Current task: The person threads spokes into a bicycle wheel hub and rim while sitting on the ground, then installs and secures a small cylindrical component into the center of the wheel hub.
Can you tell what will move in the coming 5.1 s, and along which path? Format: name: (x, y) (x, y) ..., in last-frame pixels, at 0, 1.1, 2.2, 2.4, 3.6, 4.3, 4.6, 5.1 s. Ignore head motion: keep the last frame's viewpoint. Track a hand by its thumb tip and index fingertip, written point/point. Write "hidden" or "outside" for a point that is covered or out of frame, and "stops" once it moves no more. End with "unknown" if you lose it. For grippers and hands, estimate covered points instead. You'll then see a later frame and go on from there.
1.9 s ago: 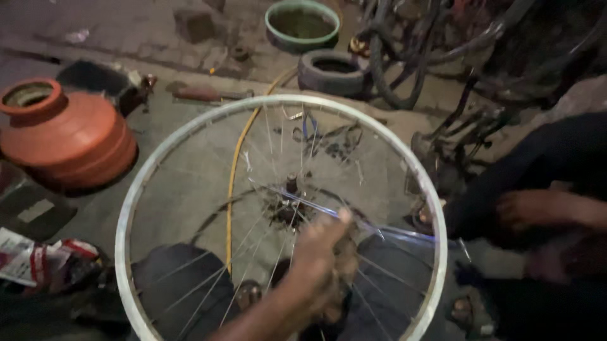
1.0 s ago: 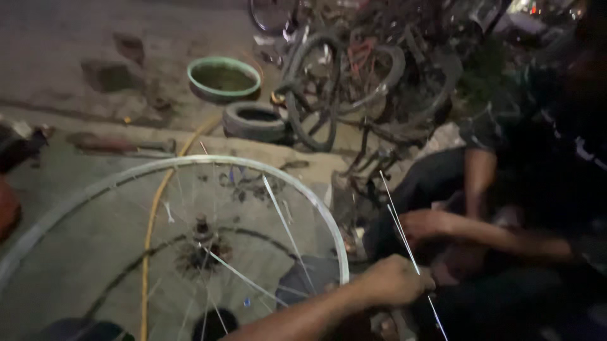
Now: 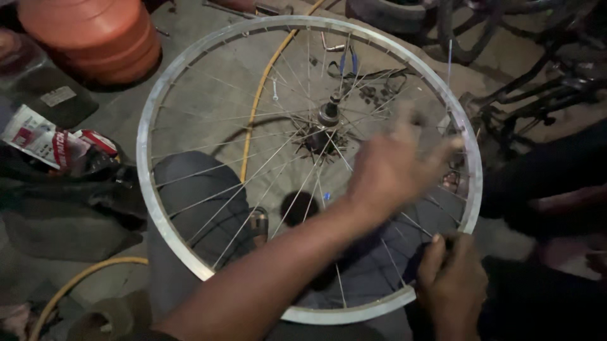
silver bicycle wheel: hidden (293, 159) (314, 148) (308, 169) (311, 158) (307, 165) (316, 163) (328, 160)
bunch of metal spokes: (449, 118) (492, 196) hidden hidden hidden hidden hidden hidden
left hand: (468, 151)/(432, 129) (330, 150)/(295, 157) (312, 148)/(305, 153) (313, 174)/(300, 175) (326, 185)/(307, 187) (326, 190)/(312, 190) (329, 190)/(313, 191) (324, 187)/(314, 179)

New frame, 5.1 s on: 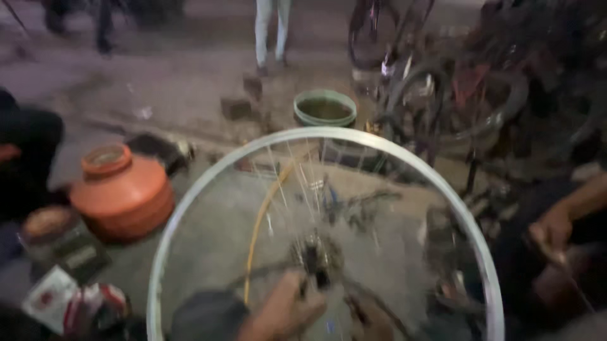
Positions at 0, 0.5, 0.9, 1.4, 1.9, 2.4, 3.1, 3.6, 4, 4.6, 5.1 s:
silver bicycle wheel: (321, 275) (322, 290) (321, 282) (316, 279) (315, 281) (317, 282) (316, 282) (315, 285) (310, 285) (318, 284) (315, 286)
round metal spoke wrench: (357, 314) (358, 326) (347, 321) (355, 327) hidden hidden hidden hidden hidden hidden hidden
left hand: (320, 300)/(311, 294) (315, 303)/(308, 302) (324, 307)/(308, 307) (322, 305)/(306, 306) (320, 308)/(307, 307) (323, 310)/(309, 308) (323, 310)/(307, 311) (323, 311)/(308, 309) (323, 311)/(307, 309) (326, 317)/(311, 310) (327, 314)/(309, 311)
right hand: (351, 322)/(348, 306) (361, 331)/(355, 322) (351, 327)/(345, 315) (351, 326)/(349, 323) (374, 313)/(375, 304) (382, 298)/(374, 281) (367, 290)/(362, 281) (363, 286)/(358, 278) (357, 289)/(353, 278) (375, 304)/(366, 280) (377, 314)/(366, 291)

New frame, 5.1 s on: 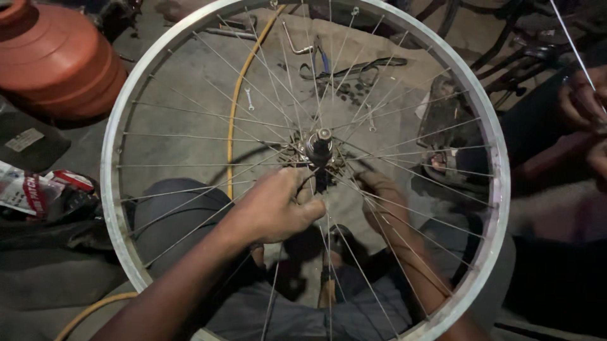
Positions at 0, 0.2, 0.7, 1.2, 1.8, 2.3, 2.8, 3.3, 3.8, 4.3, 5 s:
silver bicycle wheel: (306, 172) (314, 176) (307, 173) (307, 175) (315, 179) (317, 190) (299, 192) (285, 182) (284, 186) (286, 183) (280, 185)
round metal spoke wrench: hidden (362, 206) hidden hidden hidden hidden hidden (337, 170) hidden hidden hidden
left hand: (323, 204)/(300, 201) (323, 207)/(303, 201) (324, 207)/(303, 200) (324, 210)/(304, 201) (326, 212)/(308, 206) (323, 211)/(306, 203) (320, 203)/(304, 196) (317, 202)/(308, 190) (322, 206)/(313, 191) (324, 204)/(312, 190) (319, 207)/(308, 200)
right hand: (378, 194)/(367, 171) (369, 196)/(361, 176) (370, 180)/(362, 167) (370, 187)/(364, 172) (368, 187)/(365, 176) (392, 178)/(399, 173) (502, 180)/(502, 178) (313, 164)/(298, 151) (284, 127)/(282, 124) (279, 138)/(258, 137) (264, 142)/(245, 141)

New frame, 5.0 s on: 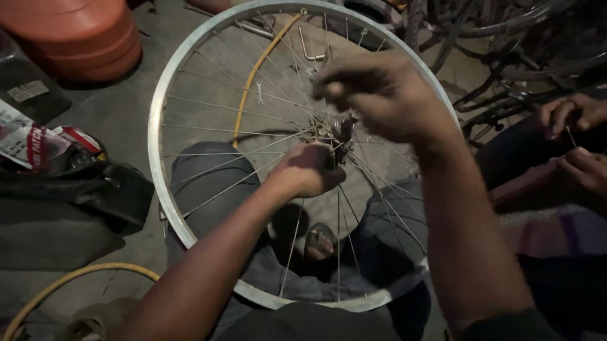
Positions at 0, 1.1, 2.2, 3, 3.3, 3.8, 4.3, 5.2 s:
silver bicycle wheel: (308, 153) (307, 154) (322, 144) (326, 150) (311, 137) (315, 138) (311, 139) (305, 143)
single metal spoke: hidden (482, 143) (335, 216) (350, 203) (354, 190) (360, 189) (357, 188) (355, 190)
left hand: (341, 175)/(328, 171) (340, 170)/(330, 166) (352, 167)/(330, 153) (358, 203)/(355, 227) (371, 216)/(365, 237) (375, 218)/(365, 238) (364, 201)/(362, 227) (365, 246)/(365, 232)
right hand: (334, 97)/(317, 94) (549, 128)/(541, 129) (383, 245)/(386, 225) (384, 236)/(385, 231) (387, 212)/(391, 205) (368, 272)/(354, 269) (356, 278)/(352, 269) (386, 252)/(393, 248)

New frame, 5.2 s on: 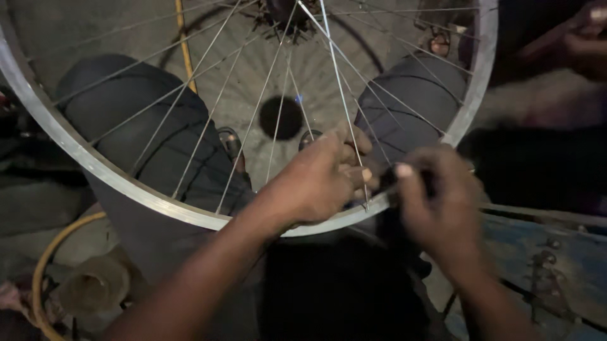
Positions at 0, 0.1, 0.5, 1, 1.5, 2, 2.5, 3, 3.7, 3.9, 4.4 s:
silver bicycle wheel: (251, 47) (256, 51) (273, 60) (276, 59) (271, 78) (296, 84) (273, 91) (264, 77) (324, 111) (314, 118) (304, 125)
single metal spoke: (343, 99) (347, 102) (348, 109) (363, 115) (391, 57) hidden hidden hidden hidden hidden hidden
left hand: (370, 173)/(368, 151) (362, 190)/(361, 160) (368, 177)/(364, 150) (383, 177)/(365, 134) (377, 197)/(392, 155) (367, 97)/(397, 56) (381, 87)/(380, 67) (378, 76)/(390, 42) (473, 96)/(459, 75) (459, 74)/(457, 95) (458, 95)/(453, 101)
right hand: (400, 171)/(408, 164) (428, 184)/(435, 181) (409, 243)/(410, 235) (407, 240)/(410, 234) (453, 193)/(455, 181) (467, 86)/(472, 65) (434, 49)/(453, 38) (429, 38)/(453, 27) (480, 71)/(503, 59) (481, 93)/(498, 89) (473, 99)/(510, 80)

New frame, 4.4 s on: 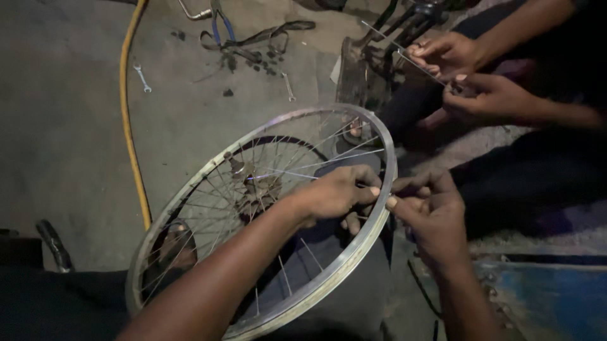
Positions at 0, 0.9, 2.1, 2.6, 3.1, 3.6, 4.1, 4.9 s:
silver bicycle wheel: (264, 220) (257, 223) (240, 154) (182, 169) (152, 201) (135, 197) (141, 187) (165, 200)
round metal spoke wrench: hidden hidden hidden (358, 204) (132, 189) (107, 201) (60, 215) (99, 234)
left hand: (382, 193)/(380, 194) (382, 190)/(378, 197) (335, 102)/(334, 75) (137, 58)/(128, 71) (16, 168)/(65, 154) outside/(10, 193) outside/(14, 194) (60, 254)/(34, 252)
right hand: (393, 196)/(415, 183) (391, 197)/(412, 182) (436, 214)/(427, 215) (354, 219)/(339, 182) (121, 218)/(117, 161) (88, 236)/(98, 177) (77, 204)/(46, 209) (124, 208)/(113, 237)

